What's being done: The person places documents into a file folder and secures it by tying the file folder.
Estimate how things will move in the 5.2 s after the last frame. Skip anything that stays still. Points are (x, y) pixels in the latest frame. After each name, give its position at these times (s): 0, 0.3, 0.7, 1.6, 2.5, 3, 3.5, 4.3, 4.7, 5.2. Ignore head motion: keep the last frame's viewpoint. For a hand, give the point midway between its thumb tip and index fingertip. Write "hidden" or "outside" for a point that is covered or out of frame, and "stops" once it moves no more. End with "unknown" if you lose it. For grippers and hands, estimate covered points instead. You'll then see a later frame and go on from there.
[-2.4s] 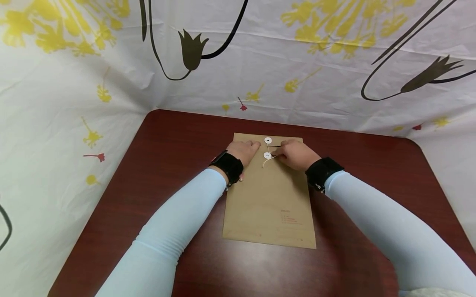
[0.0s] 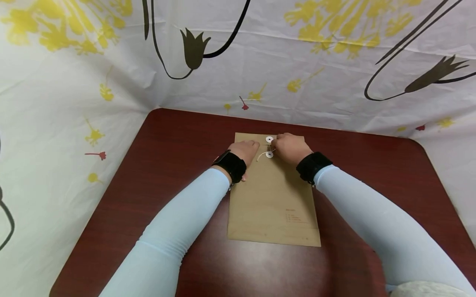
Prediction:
right hand: (278, 149) (281, 152) (278, 161) (270, 150) (278, 162) (267, 159) (268, 151) (278, 160) (270, 165) (281, 158)

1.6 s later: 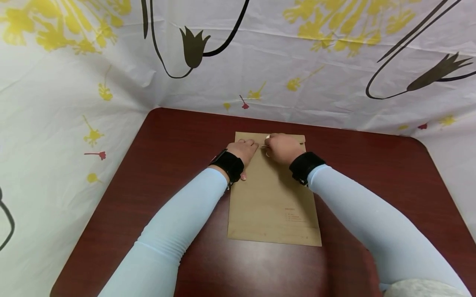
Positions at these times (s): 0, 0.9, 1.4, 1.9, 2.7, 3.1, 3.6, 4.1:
thin white closure string: (265, 148) (271, 152) (264, 150) (263, 149) (271, 151) (269, 150) (272, 155) (272, 155)
right hand: (271, 150) (278, 161) (267, 158) (268, 151) (278, 160) (271, 164) (282, 157) (285, 159)

